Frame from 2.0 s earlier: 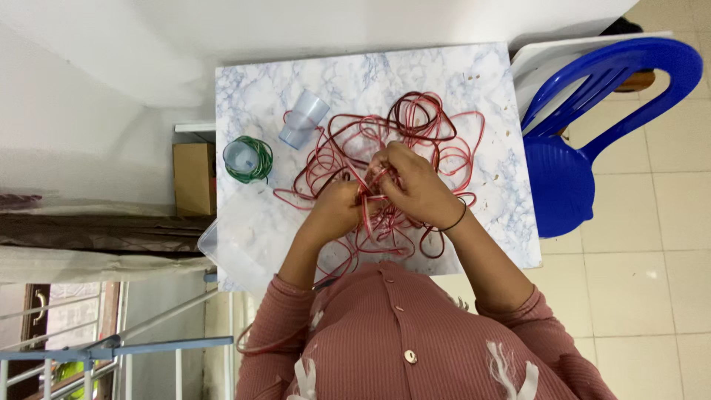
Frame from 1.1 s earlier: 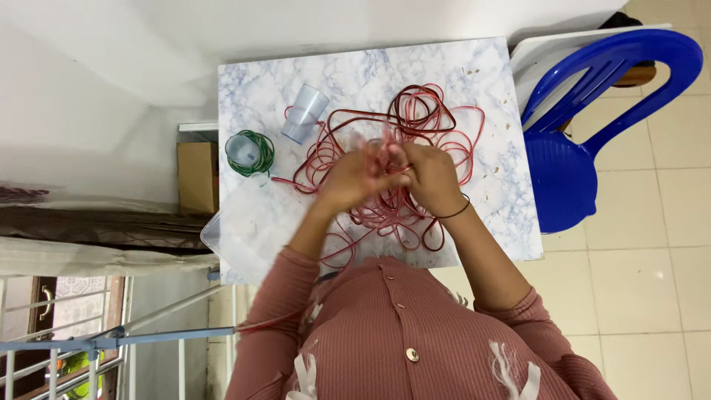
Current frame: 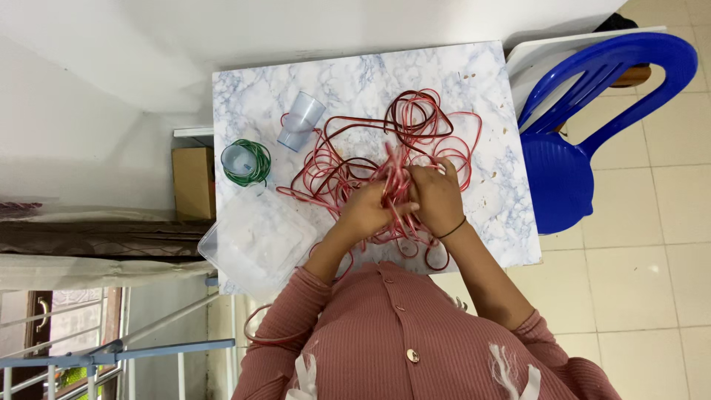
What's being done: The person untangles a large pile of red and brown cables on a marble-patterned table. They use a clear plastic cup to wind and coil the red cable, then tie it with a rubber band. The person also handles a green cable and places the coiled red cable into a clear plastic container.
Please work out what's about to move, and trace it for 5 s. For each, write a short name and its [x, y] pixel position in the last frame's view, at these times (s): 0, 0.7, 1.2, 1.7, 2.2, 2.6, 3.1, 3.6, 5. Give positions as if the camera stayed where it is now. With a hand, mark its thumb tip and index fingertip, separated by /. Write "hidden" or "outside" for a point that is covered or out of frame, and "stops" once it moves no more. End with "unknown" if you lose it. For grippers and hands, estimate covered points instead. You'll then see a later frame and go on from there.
long red cable: [389, 183] [380, 183] [385, 183] [386, 184] [385, 177] [384, 175] [376, 175] [387, 180] [375, 169]
dark brown cable: [407, 127] [407, 127] [407, 127] [407, 127] [407, 127] [407, 127] [424, 151] [411, 140] [459, 158]
left hand: [404, 204]/[393, 196] [93, 171]/[109, 136] [393, 171]/[388, 147] [359, 153]/[355, 151] [358, 170]/[340, 141] [423, 142]/[428, 138] [207, 74]/[226, 42] [339, 122]/[351, 115] [454, 201]/[462, 150]
right hand: [411, 182]/[406, 170] [453, 179]/[455, 184] [427, 175]/[423, 170] [442, 186]/[432, 181] [473, 146]/[476, 113] [416, 140]/[416, 87] [477, 164]/[476, 158] [432, 177]/[436, 142] [664, 28]/[605, 43]

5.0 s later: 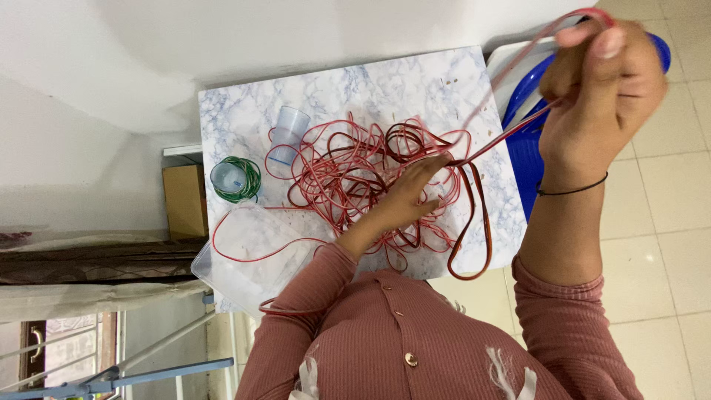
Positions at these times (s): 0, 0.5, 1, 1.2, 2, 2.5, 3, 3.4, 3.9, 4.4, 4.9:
clear plastic cup: [289, 136] [289, 136] [289, 136] [289, 136] [289, 136] [289, 136] [289, 136] [287, 133] [287, 127] [330, 138] [356, 216]
long red cable: [361, 183] [362, 185] [382, 195] [374, 192] [359, 201] [355, 203] [357, 184] [351, 184] [348, 179] [367, 196] [373, 186]
dark brown cable: [444, 164] [447, 146] [395, 156] stops
left hand: [442, 208]/[446, 158] [431, 191]/[433, 143] [372, 147]/[371, 144] [332, 157]/[310, 136] [342, 208]/[338, 183] [231, 189]/[243, 195] [330, 172]/[359, 166] [296, 146]/[284, 143] [289, 149]/[273, 139] [317, 170]/[289, 119] [330, 193]/[352, 191]

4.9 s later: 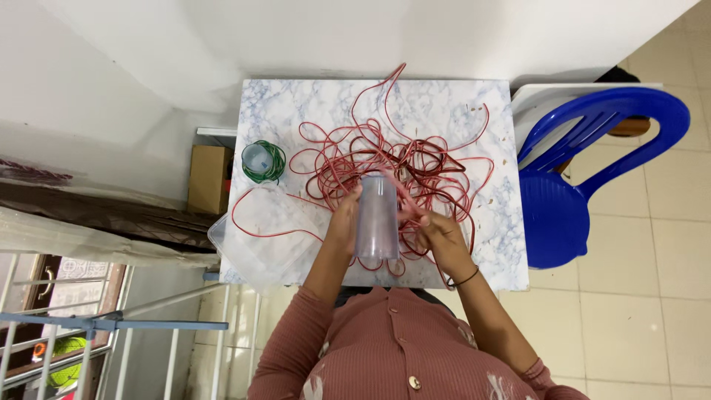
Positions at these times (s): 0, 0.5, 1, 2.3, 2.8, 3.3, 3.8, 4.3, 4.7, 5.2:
clear plastic cup: [377, 217] [380, 227] [379, 217] [409, 227] [474, 173] [410, 216] [476, 169] [409, 225] [410, 201] [500, 155]
long red cable: [402, 189] [388, 181] [389, 187] [383, 189] [385, 197] [386, 195] [384, 193] [394, 185] [381, 177] [391, 186]
left hand: [358, 189]/[379, 191] [375, 198]/[380, 193] [365, 199]/[354, 195] [405, 232]/[401, 209] [381, 258]/[379, 260] [356, 185]/[358, 173] [388, 225]/[378, 235] [387, 179]/[377, 189] [393, 225]/[392, 221] [379, 201]/[378, 199]
right hand: [423, 219]/[406, 207] [413, 225]/[404, 231] [383, 247]/[401, 205] [409, 261]/[414, 207] [453, 196]/[497, 153] [419, 250]/[403, 210] [456, 200]/[493, 150] [422, 267]/[416, 206] [416, 230]/[422, 200] [483, 180]/[517, 139]

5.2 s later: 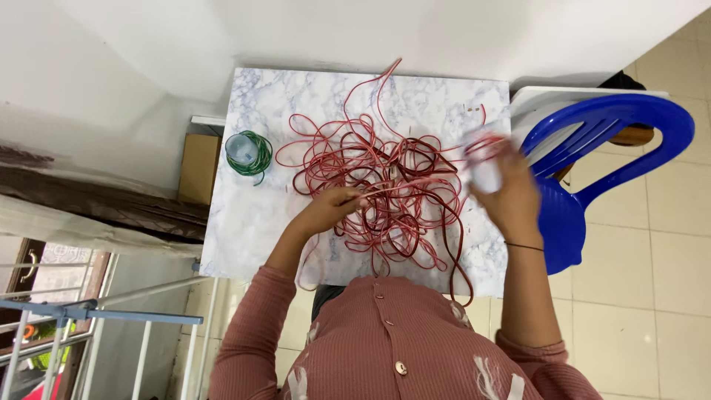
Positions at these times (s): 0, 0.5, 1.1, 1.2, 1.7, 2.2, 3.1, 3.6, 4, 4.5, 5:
clear plastic cup: [487, 160] [457, 142] [429, 189] [446, 176] [545, 147] [389, 211] [430, 177] [403, 193] [355, 238] [436, 184] [424, 184]
left hand: [365, 203]/[365, 201] [382, 203]/[382, 204] [375, 199]/[372, 199] [370, 206]/[357, 212] [323, 243]/[329, 248] [285, 166]/[293, 164] [362, 219]/[362, 236] [341, 221]/[346, 213] [365, 162]/[367, 157] [372, 222]/[363, 232] [366, 231]/[363, 232]
right hand: [469, 185]/[502, 144] [434, 168]/[466, 129] [442, 225]/[440, 165] [440, 208]/[453, 154] [511, 172]/[553, 140] [397, 239]/[394, 207] [411, 207]/[437, 168] [404, 220]/[411, 188] [370, 271]/[362, 233] [419, 220]/[441, 173] [410, 210]/[428, 177]

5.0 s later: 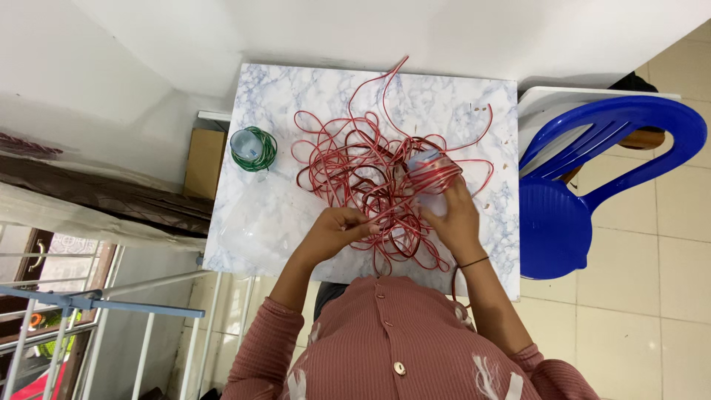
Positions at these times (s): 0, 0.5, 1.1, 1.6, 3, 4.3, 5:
clear plastic cup: [433, 181] [379, 228] [409, 215] [457, 178] [404, 230] [445, 171] [510, 154]
long red cable: [380, 183] [382, 184] [386, 184] [386, 192] [391, 189] [389, 194] [395, 199]
left hand: [374, 226]/[370, 228] [393, 191]/[388, 190] [374, 208]/[371, 224] [359, 222]/[355, 218] [379, 212]/[375, 223] [365, 202]/[364, 199] [382, 241]/[381, 244]
right hand: [419, 207]/[437, 174] [385, 261]/[379, 223] [407, 253]/[418, 191] [435, 207]/[459, 177] [413, 266]/[407, 211] [425, 199]/[450, 169] [484, 176]/[513, 152]

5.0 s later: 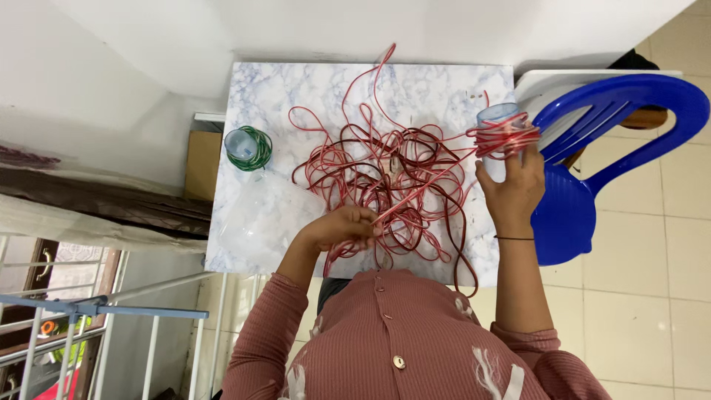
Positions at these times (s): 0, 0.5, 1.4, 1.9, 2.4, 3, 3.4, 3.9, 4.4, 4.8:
clear plastic cup: [503, 141] [395, 201] [447, 166] [494, 122] [517, 121] [449, 169] [472, 168] [403, 190] [380, 216] [380, 232]
long red cable: [389, 191] [385, 184] [391, 181] [388, 187] [385, 188] [387, 186] [390, 187] [391, 183] [382, 189] [382, 204]
left hand: [377, 234]/[377, 237] [335, 177]/[353, 151] [370, 217]/[377, 216] [341, 247]/[346, 254] [366, 242]/[356, 220] [415, 177]/[419, 186] [379, 230]/[371, 235] [378, 204]/[381, 192] [364, 197]/[366, 185] [383, 198]/[384, 203]
right hand: [478, 165]/[507, 139] [403, 228]/[406, 201] [448, 210]/[450, 143] [466, 142]/[506, 114] [482, 142]/[539, 108] [429, 200]/[451, 157] [446, 193]/[473, 164] [402, 220]/[412, 188] [391, 242]/[389, 217] [391, 271]/[381, 223]

